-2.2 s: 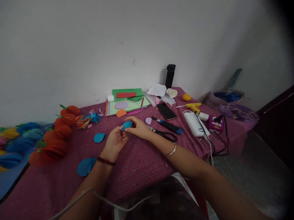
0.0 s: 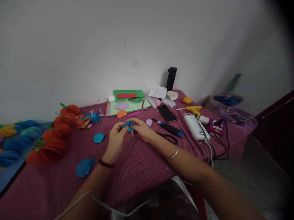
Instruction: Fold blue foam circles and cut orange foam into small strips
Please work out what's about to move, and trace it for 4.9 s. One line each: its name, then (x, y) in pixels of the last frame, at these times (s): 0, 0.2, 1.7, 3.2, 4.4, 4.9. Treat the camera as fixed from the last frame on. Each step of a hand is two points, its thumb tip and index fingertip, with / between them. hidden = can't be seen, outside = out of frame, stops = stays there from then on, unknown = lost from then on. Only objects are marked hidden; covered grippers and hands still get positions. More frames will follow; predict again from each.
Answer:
stack of blue foam circles: (128, 126) (126, 124) (117, 124) (131, 120) (130, 129) (130, 130)
left hand: (129, 127)/(127, 125) (126, 125)/(125, 126) (120, 125)/(116, 128) (127, 130)/(126, 130) (127, 132)/(129, 125) (132, 133)/(127, 126)
right hand: (128, 126)/(127, 123) (129, 126)/(126, 123) (130, 130)/(128, 130) (132, 121)/(131, 122) (133, 129)/(130, 128) (133, 130)/(131, 129)

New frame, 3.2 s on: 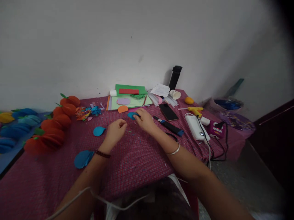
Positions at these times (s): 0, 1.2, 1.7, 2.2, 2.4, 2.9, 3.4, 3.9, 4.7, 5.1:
stack of blue foam circles: (133, 116) (130, 125) (130, 126) (130, 126) (129, 124) (125, 125) (128, 126) (127, 118) (129, 132) (130, 119)
left hand: (128, 125)/(127, 125) (127, 127)/(130, 121) (132, 129)/(127, 122) (130, 129)/(127, 121) (128, 126)/(129, 124) (122, 126)/(123, 127) (126, 127)/(127, 128) (129, 122)/(127, 124) (128, 131)/(127, 130) (130, 122)/(130, 122)
right hand: (133, 116)/(133, 117) (133, 125)/(131, 124) (133, 126)/(131, 124) (134, 125)/(132, 125) (133, 126)/(131, 126) (135, 114)/(133, 110) (132, 115)/(130, 112) (127, 121)/(130, 122) (131, 132)/(130, 130) (132, 122)/(135, 122)

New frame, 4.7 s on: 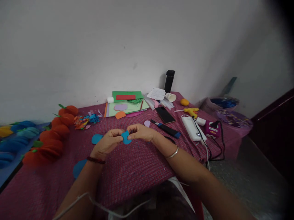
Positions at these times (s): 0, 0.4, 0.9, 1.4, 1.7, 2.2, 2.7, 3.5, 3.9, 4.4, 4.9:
stack of blue foam circles: (126, 137) (127, 125) (127, 126) (127, 131) (130, 125) (127, 129) (128, 128) (129, 129) (127, 127) stops
left hand: (124, 137)/(124, 136) (127, 128)/(127, 128) (128, 129)/(126, 132) (126, 130)/(126, 133) (131, 131)/(131, 131) (127, 129)/(125, 133) (128, 130)/(127, 131) (130, 131)/(129, 132) (130, 130)/(129, 130) (128, 127)/(128, 128) (128, 127)/(128, 127)
right hand: (127, 138)/(127, 136) (129, 127)/(132, 127) (128, 129)/(133, 128) (126, 132)/(131, 131) (132, 127)/(134, 128) (127, 129)/(131, 129) (128, 130)/(132, 129) (128, 127)/(130, 129) (129, 128)/(132, 128) (127, 129)/(129, 128) (129, 129)/(132, 129)

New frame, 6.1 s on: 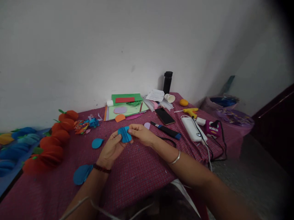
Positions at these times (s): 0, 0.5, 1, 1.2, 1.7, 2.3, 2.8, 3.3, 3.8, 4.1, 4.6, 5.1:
right hand: (128, 131)/(130, 135) (127, 133)/(129, 135) (127, 133)/(129, 136) (126, 133)/(126, 127) (125, 136)/(129, 136) stops

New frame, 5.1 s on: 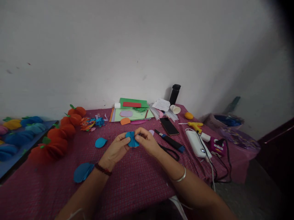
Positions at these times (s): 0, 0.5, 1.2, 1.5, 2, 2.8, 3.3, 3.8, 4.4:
right hand: (135, 137)/(136, 138) (134, 136)/(135, 137) (134, 137)/(136, 137) (134, 136)/(134, 132) (134, 137)/(136, 137) (133, 138)/(135, 136) (134, 137)/(135, 136) (134, 137)/(134, 132) (133, 137)/(135, 137)

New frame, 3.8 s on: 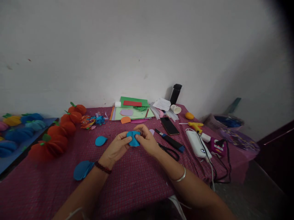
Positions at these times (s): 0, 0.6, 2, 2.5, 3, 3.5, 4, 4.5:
stack of blue foam circles: (133, 138) (133, 139) (136, 132) (134, 134) (125, 152) (124, 157) (126, 157) (123, 147)
left hand: (134, 138)/(135, 136) (134, 138)/(134, 138) (132, 138)/(132, 132) (133, 134)/(132, 137) (124, 155)/(122, 158) (125, 165)/(127, 156) (125, 159)/(125, 157) (121, 146)/(118, 148)
right hand: (134, 136)/(135, 131) (134, 136)/(136, 136) (139, 131)/(139, 131) (135, 133)/(137, 133) (127, 155)/(129, 155) (128, 159)/(127, 156) (128, 160)/(127, 159) (126, 148)/(128, 147)

